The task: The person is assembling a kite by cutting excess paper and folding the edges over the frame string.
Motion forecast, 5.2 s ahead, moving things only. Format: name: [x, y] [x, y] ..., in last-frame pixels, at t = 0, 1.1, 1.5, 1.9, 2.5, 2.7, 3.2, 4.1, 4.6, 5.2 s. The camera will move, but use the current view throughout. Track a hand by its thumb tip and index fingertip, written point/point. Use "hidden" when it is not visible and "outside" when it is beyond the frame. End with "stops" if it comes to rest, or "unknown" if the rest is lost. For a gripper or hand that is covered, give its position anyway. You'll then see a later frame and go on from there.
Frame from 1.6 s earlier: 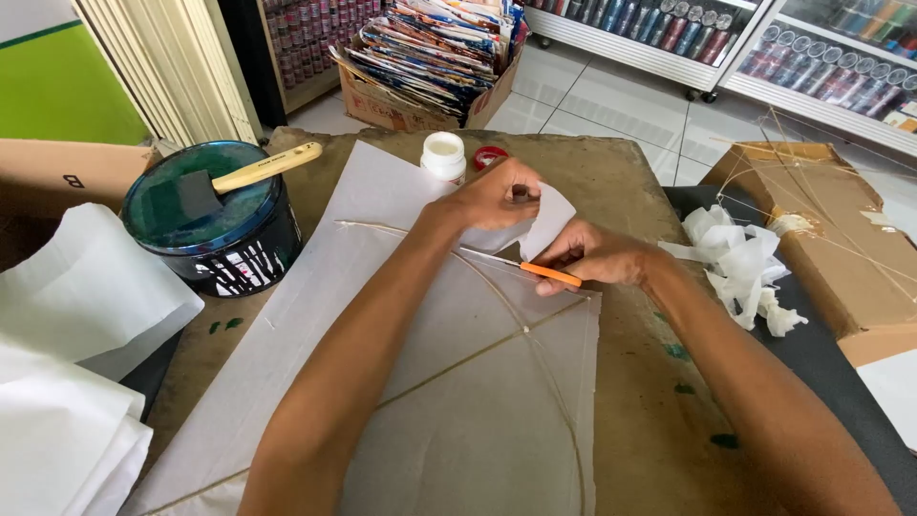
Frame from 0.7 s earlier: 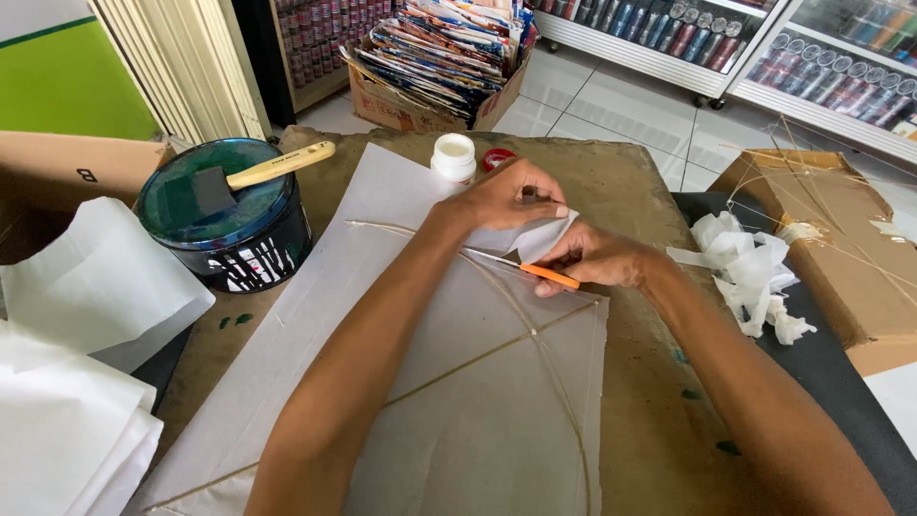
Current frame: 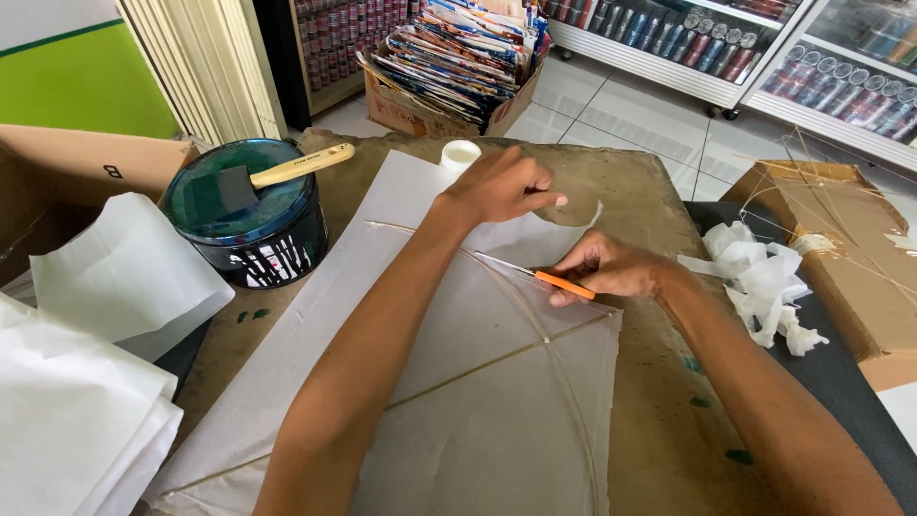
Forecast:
orange-handled scissors: [540, 275] [527, 268] [524, 267] [520, 267] [516, 264] [513, 263] [508, 260] [506, 264] [542, 286] [607, 294]
white paper offcut strip: [527, 232] [517, 230] [515, 230] [513, 230] [511, 229] [513, 228] [507, 228] [511, 230] [578, 242] [641, 302]
left hand: [558, 199]/[519, 201] [555, 205]/[530, 200] [556, 207]/[530, 201] [556, 209]/[529, 201] [558, 212]/[529, 204] [557, 210]/[530, 203] [559, 212]/[529, 203] [560, 185]/[523, 195] [515, 212]/[537, 201] [512, 225]/[534, 206]
right hand: [556, 309]/[545, 296] [540, 298]/[534, 288] [537, 298]/[530, 289] [535, 299]/[530, 291] [529, 293]/[527, 289] [523, 292]/[519, 286] [522, 290]/[515, 279] [516, 299]/[510, 287] [555, 322]/[548, 308] [617, 339]/[613, 286]

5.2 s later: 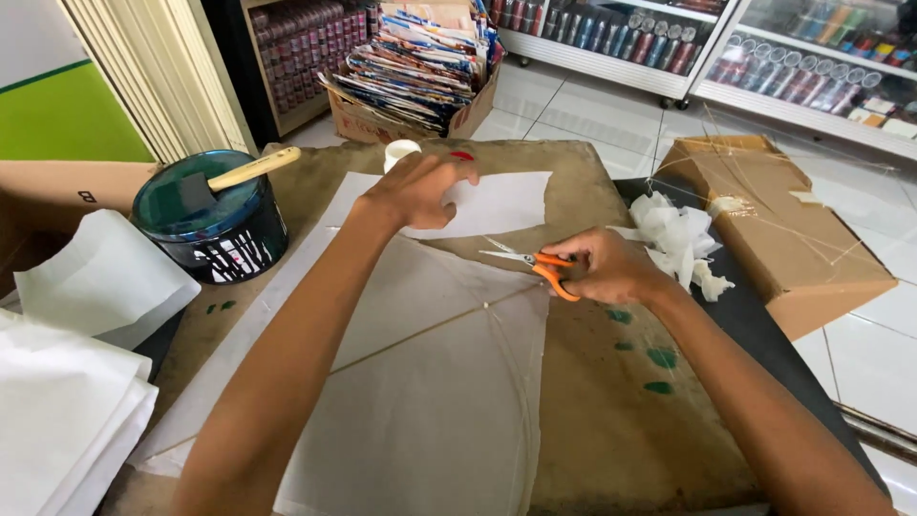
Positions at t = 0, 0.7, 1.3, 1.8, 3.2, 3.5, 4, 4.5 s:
orange-handled scissors: [536, 261] [515, 256] [514, 250] [509, 226] [514, 222] [514, 221] [543, 288] [508, 278]
white paper kite with bamboo frame: [387, 344] [384, 357] [458, 414] [465, 411] [470, 411] stops
white paper offcut strip: [487, 204] [487, 204] [487, 204] [475, 226] [472, 240] stops
left hand: [445, 207]/[465, 189] [453, 325]/[450, 330] [532, 365]/[501, 378] [423, 218]/[427, 215] [463, 215]/[464, 215] [460, 221]/[461, 221] [461, 223]/[470, 220] [466, 217]/[473, 214]
right hand: [546, 297]/[543, 254] [519, 295]/[521, 253] [522, 286]/[517, 251] [494, 257]/[508, 228] [489, 240]/[510, 222] [484, 240]/[502, 227] [564, 320]/[553, 308] [521, 309]/[511, 295]

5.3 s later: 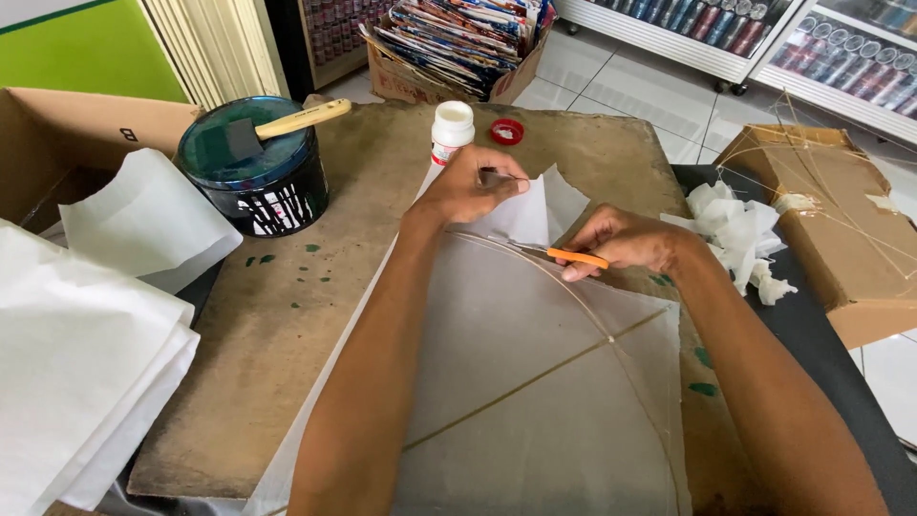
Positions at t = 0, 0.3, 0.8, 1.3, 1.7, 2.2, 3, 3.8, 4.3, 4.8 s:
orange-handled scissors: [553, 252] [543, 253] [541, 251] [540, 250] [541, 253] [533, 249] [522, 243] [512, 237] [506, 237] [495, 235]
right hand: [566, 285]/[556, 272] [559, 282]/[546, 270] [557, 282]/[544, 269] [556, 280]/[543, 271] [555, 282]/[547, 274] [545, 280]/[541, 271] [532, 276]/[528, 267] [523, 269]/[518, 260] [515, 268]/[516, 257] [503, 264]/[504, 256]

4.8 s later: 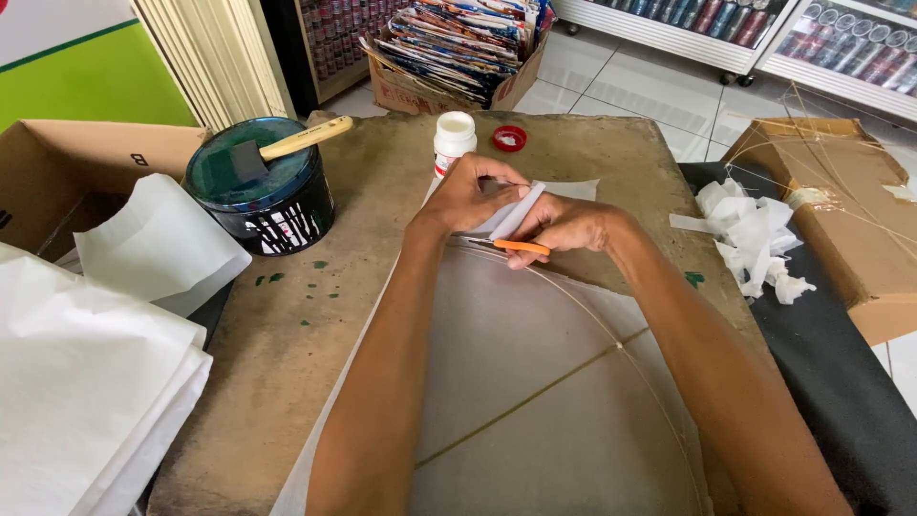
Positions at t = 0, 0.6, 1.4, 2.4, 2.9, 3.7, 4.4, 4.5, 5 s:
orange-handled scissors: [500, 244] [494, 240] [493, 244] [480, 237] [478, 237] [468, 236] [545, 238] [567, 229] [599, 222]
white paper offcut strip: [514, 212] [514, 209] [497, 207] [456, 201] [455, 202] [456, 200] [472, 205] [498, 204] [552, 215]
left hand: [529, 195]/[532, 192] [523, 197]/[531, 190] [501, 168]/[500, 174] [438, 183]/[447, 159] [437, 185]/[444, 162] [441, 185]/[445, 162] [452, 179]/[452, 169] [466, 185]/[463, 174] [510, 230]/[538, 203]
right hand: [509, 272]/[510, 264] [503, 268]/[507, 261] [503, 275]/[504, 265] [497, 264]/[492, 256] [489, 268]/[487, 259] [480, 263]/[480, 255] [556, 270]/[546, 256] [569, 263]/[564, 244] [587, 251]/[599, 230]

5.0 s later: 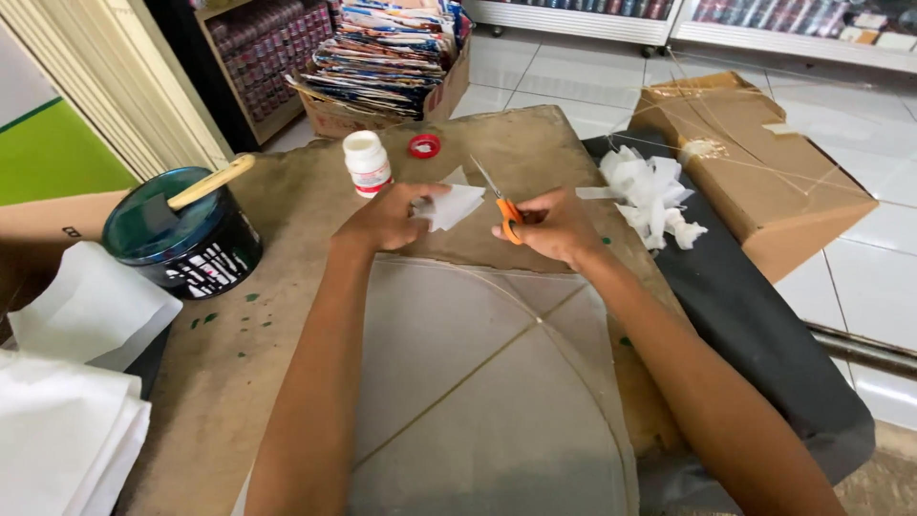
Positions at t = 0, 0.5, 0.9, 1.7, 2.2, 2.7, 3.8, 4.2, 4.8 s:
orange-handled scissors: [503, 204] [520, 187] [548, 178] [669, 177] [655, 198] [657, 193] [526, 215] [452, 228] [462, 238]
white paper kite with bamboo frame: [451, 387] [451, 387] [451, 387] [451, 387] [451, 387] [451, 387] [437, 401] stops
white paper offcut strip: [453, 205] [494, 211] [529, 210] [652, 239] [652, 246] [641, 234] [655, 233] stops
left hand: [423, 227]/[447, 198] [486, 218]/[500, 209] [531, 211]/[535, 194] [654, 236]/[655, 222] [646, 250]/[626, 248] [632, 236]/[639, 229] [433, 260]/[447, 250] [397, 267]/[411, 269] [409, 254]/[419, 268]
right hand: [497, 232]/[507, 211] [506, 218]/[509, 201] [529, 200]/[534, 205] [666, 217]/[667, 211] [658, 233]/[666, 214] [662, 231]/[668, 207] [541, 248]/[533, 224] [470, 262]/[456, 244] [462, 275]/[461, 255]

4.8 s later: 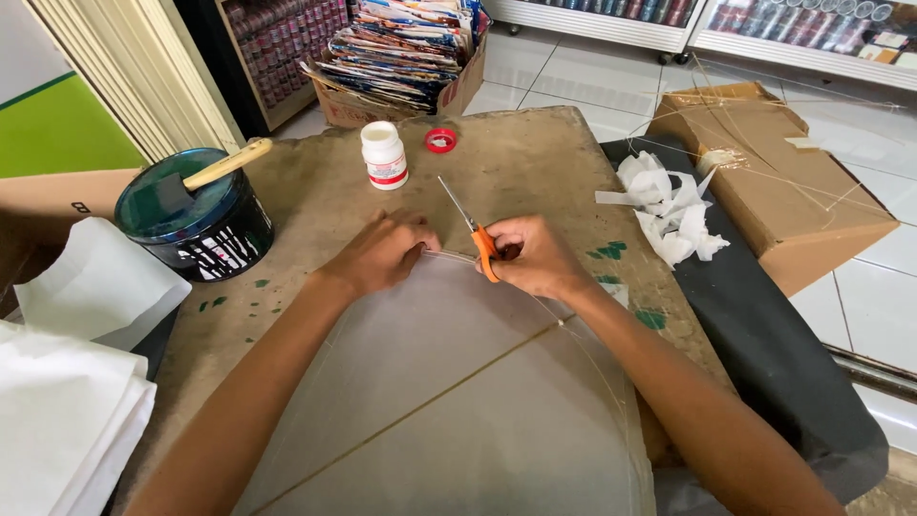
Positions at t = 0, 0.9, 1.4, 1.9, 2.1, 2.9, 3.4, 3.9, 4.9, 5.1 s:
orange-handled scissors: [477, 234] [511, 223] [528, 230] [533, 232] [534, 237] [560, 174] [536, 171] [539, 169] [513, 190] [514, 191]
white paper kite with bamboo frame: [441, 394] [438, 382] [448, 376] [436, 369] [435, 368] [452, 361] [462, 357] [460, 358] [450, 352] [450, 354]
left hand: [422, 247]/[432, 262] [419, 241]/[421, 229] [434, 228]/[439, 223] [461, 231]/[465, 224] [472, 234]/[475, 226] [528, 238]/[521, 240] [464, 199]/[462, 191] [479, 215]/[473, 221] [493, 221]/[491, 225] [493, 222]/[493, 225]
right hand: [475, 271]/[474, 251] [520, 265]/[518, 255] [533, 267]/[533, 254] [527, 273]/[536, 253] [531, 276]/[537, 260] [552, 214]/[563, 191] [509, 203]/[516, 189] [517, 201]/[530, 190] [519, 218]/[516, 184] [520, 219]/[515, 186]

